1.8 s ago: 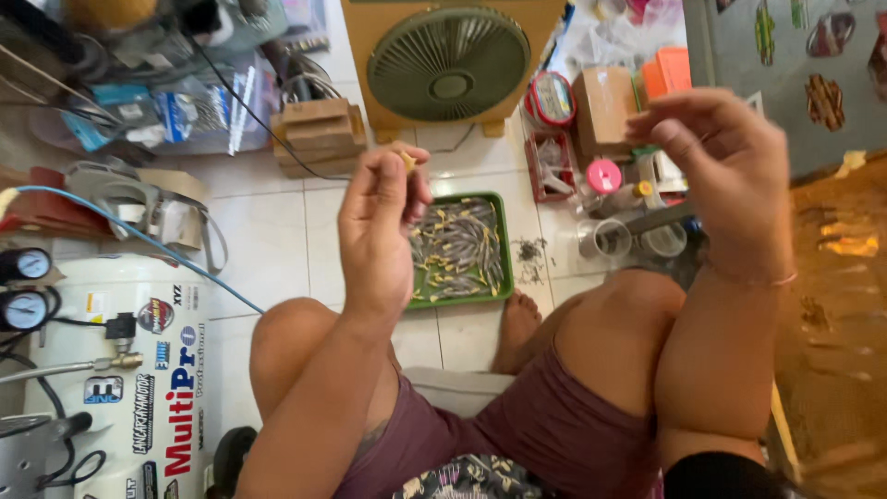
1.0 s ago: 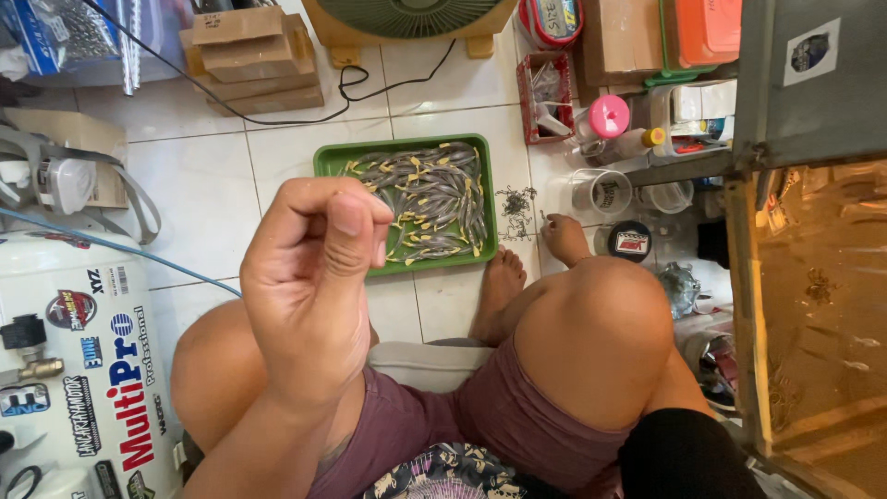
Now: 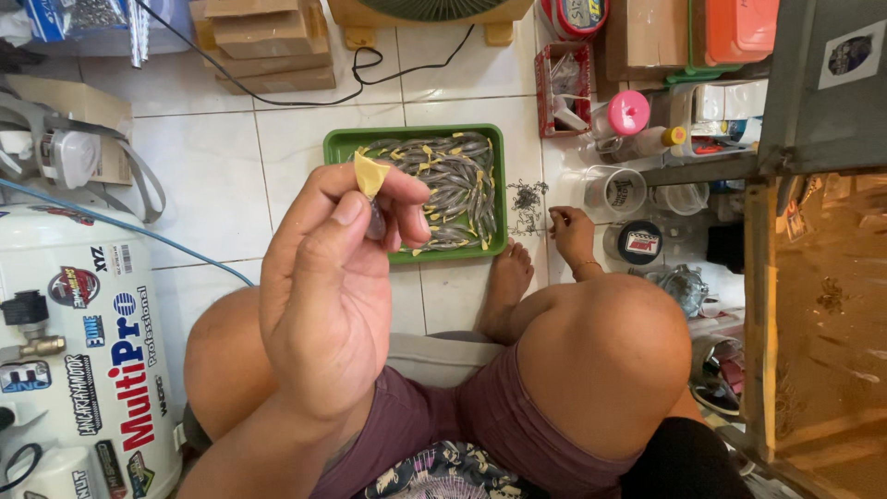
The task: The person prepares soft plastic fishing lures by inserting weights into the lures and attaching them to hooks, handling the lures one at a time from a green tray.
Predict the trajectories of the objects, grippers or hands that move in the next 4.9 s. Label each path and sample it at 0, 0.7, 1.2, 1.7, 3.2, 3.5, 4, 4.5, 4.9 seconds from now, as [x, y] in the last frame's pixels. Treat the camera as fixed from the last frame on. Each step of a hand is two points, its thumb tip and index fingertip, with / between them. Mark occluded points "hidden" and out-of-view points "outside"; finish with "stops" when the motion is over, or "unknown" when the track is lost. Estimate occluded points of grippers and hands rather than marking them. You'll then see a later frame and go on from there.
gray fishing lure with yellow tip: [373, 198] [401, 190] [405, 191] [410, 192] [413, 192] [421, 172] [472, 249] [442, 264] [449, 267]
left hand: [348, 210]/[407, 191] [383, 199]/[435, 186] [385, 197]/[433, 188] [390, 201]/[437, 187] [394, 200]/[441, 191] [408, 192]/[451, 165] [488, 272]/[482, 253] [418, 275]/[462, 289] [435, 285]/[481, 304]
right hand: [555, 212]/[548, 210] [556, 210]/[553, 208] [559, 207]/[558, 206] [557, 210]/[554, 208] [542, 216]/[538, 211] [561, 193]/[559, 186] [637, 178]/[636, 168] [471, 261]/[475, 261] [468, 265]/[476, 260]

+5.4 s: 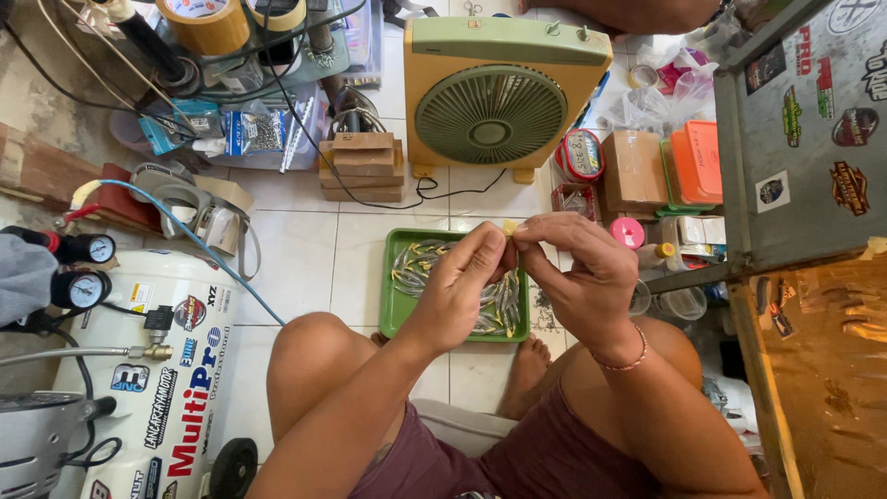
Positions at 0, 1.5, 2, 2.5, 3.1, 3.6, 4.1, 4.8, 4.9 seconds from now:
gray fishing lure with yellow tip: [507, 236] [515, 239] [536, 230] [586, 207] [587, 202] [569, 211] [527, 221] [510, 226] hidden
gray fishing lure with yellow tip: hidden hidden hidden hidden hidden [532, 153] [497, 180] [513, 162] [511, 169]
left hand: [495, 234]/[517, 268] [510, 237]/[526, 265] [461, 195]/[466, 196] [439, 312]/[436, 291] [444, 275]/[438, 274] [532, 153]/[529, 138] [491, 179]/[493, 166] [518, 177]/[515, 158] [517, 187]/[516, 177]
right hand: [518, 237]/[523, 235] [525, 233]/[524, 228] [558, 207]/[557, 204] [619, 186]/[611, 181] [604, 181]/[603, 173] [586, 186]/[586, 178] [543, 202]/[540, 198] [553, 212]/[564, 183] [617, 208]/[617, 191]

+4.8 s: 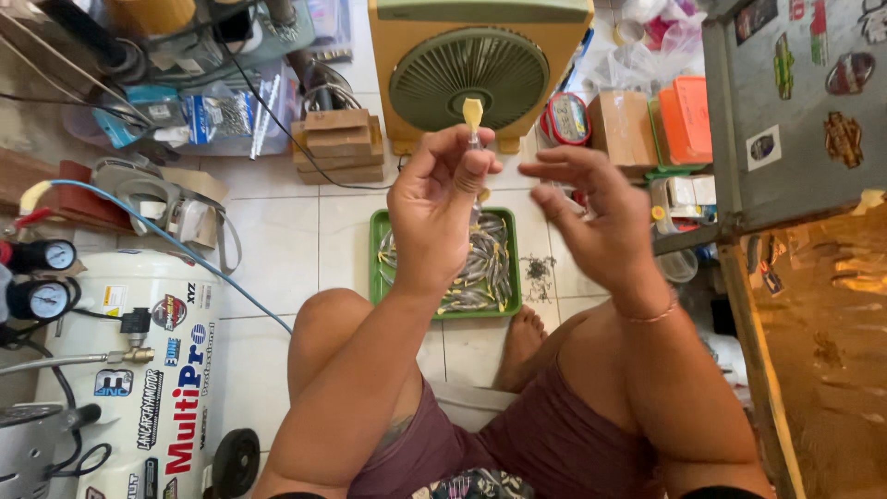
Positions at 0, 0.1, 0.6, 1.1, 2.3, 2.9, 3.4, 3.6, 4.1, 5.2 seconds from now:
gray fishing lure with yellow tip: [477, 209] hidden hidden hidden [460, 217] hidden hidden hidden hidden hidden
gray fishing lure with yellow tip: [474, 139] [472, 146] [443, 155] [421, 158] [449, 158] [461, 189] [470, 217] [474, 216] [476, 220] [482, 216]
left hand: [481, 155]/[477, 133] [480, 167]/[479, 155] [433, 163]/[447, 180] [405, 160]/[434, 168] [450, 173]/[461, 163] [456, 179]/[466, 190] [459, 211]/[477, 209] [463, 214]/[477, 216] [463, 210]/[474, 227] [476, 214]/[481, 228]
right hand: [525, 189]/[535, 157] [592, 181]/[592, 162] [579, 229]/[572, 228] [530, 263]/[528, 256] [546, 268]/[545, 262] [585, 146]/[584, 136] [486, 208]/[493, 197] [484, 208]/[489, 199] [486, 209]/[490, 206] [501, 200]/[505, 191]

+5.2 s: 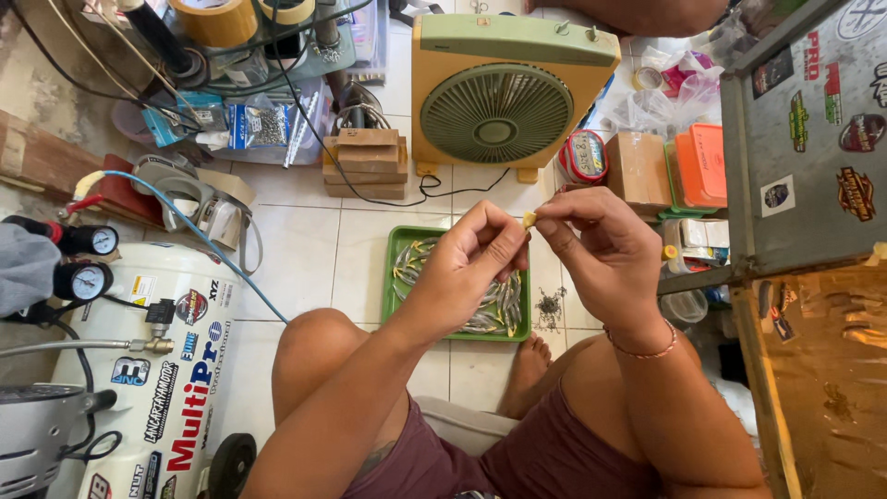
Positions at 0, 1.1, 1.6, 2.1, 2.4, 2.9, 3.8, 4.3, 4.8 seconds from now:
gray fishing lure with yellow tip: hidden hidden hidden hidden hidden [757, 229] outside outside hidden
gray fishing lure with yellow tip: [524, 230] [509, 218] [493, 227] [491, 244] [504, 228] [849, 177] outside outside outside
left hand: [519, 227]/[521, 241] [505, 215]/[520, 215] [493, 204]/[504, 203] [485, 208]/[492, 198] [486, 203]/[497, 175] [443, 173]/[464, 161] [443, 176]/[457, 172] [445, 178]/[459, 171] [450, 179]/[464, 173]
right hand: [541, 217]/[547, 209] [534, 202]/[526, 192] [499, 245]/[494, 237] [495, 251]/[479, 254] [506, 237]/[491, 233] [874, 195]/[829, 173] outside outside outside

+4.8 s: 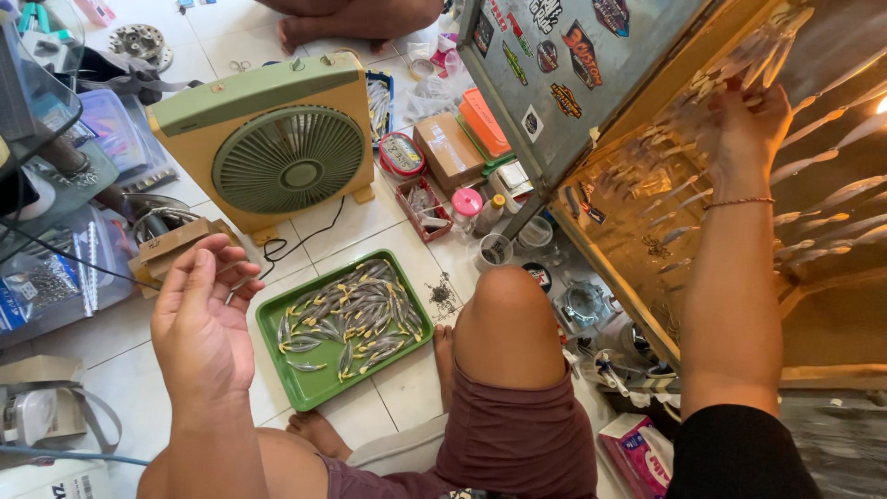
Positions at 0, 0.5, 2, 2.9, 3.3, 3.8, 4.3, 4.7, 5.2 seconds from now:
gray fishing lure with yellow tip: hidden hidden hidden [277, 261] [311, 285] [310, 291] [303, 267] [306, 267] [241, 282]
left hand: [206, 257]/[220, 244] [207, 255]/[221, 244] [166, 266]/[185, 250] [247, 255]/[257, 249] [283, 262]/[291, 261] [272, 273]/[293, 270] [286, 265]/[291, 249] [289, 267]/[290, 248] [230, 277]/[249, 268]
right hand: [721, 95]/[744, 100] [712, 98]/[741, 83] [368, 341]/[372, 331] [290, 282]/[279, 258] [319, 306]/[306, 279] [322, 302]/[298, 305] [323, 270]/[339, 307] [325, 275]/[346, 303] [447, 176]/[443, 177]

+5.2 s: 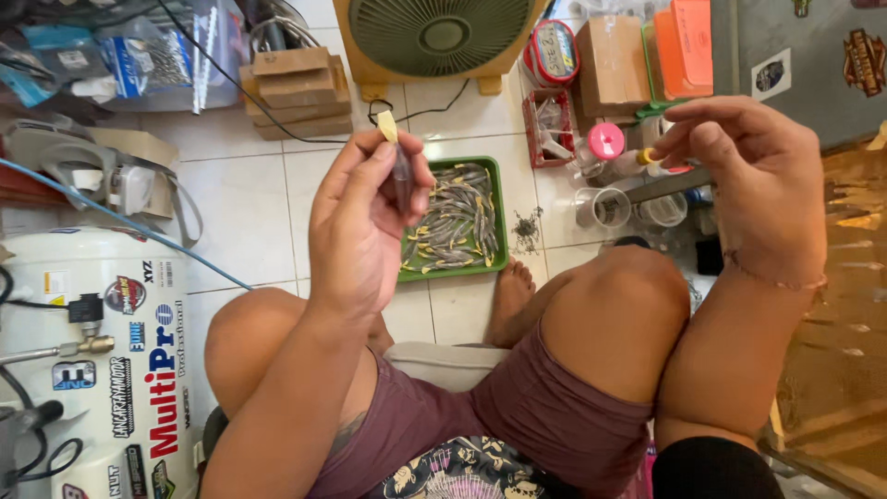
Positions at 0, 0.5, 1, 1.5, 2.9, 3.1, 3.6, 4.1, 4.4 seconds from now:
gray fishing lure with yellow tip: [399, 166] [419, 147] [448, 142] [450, 146] [454, 171] [447, 186] [443, 209] [451, 207] [455, 198]
left hand: [389, 155]/[412, 151] [408, 134]/[434, 141] [434, 135]/[464, 144] [439, 135]/[468, 146] [450, 151]/[469, 157] [445, 162]/[464, 169] [442, 191]/[451, 203] [445, 184]/[456, 203] [450, 186]/[452, 203]
right hand: [694, 120]/[677, 116] [526, 227]/[526, 224] [525, 232]/[523, 222] [516, 244]/[518, 248] [584, 90]/[580, 87] [522, 122]/[511, 114] [464, 186]/[466, 188] [470, 182]/[471, 188] [471, 183]/[472, 188]

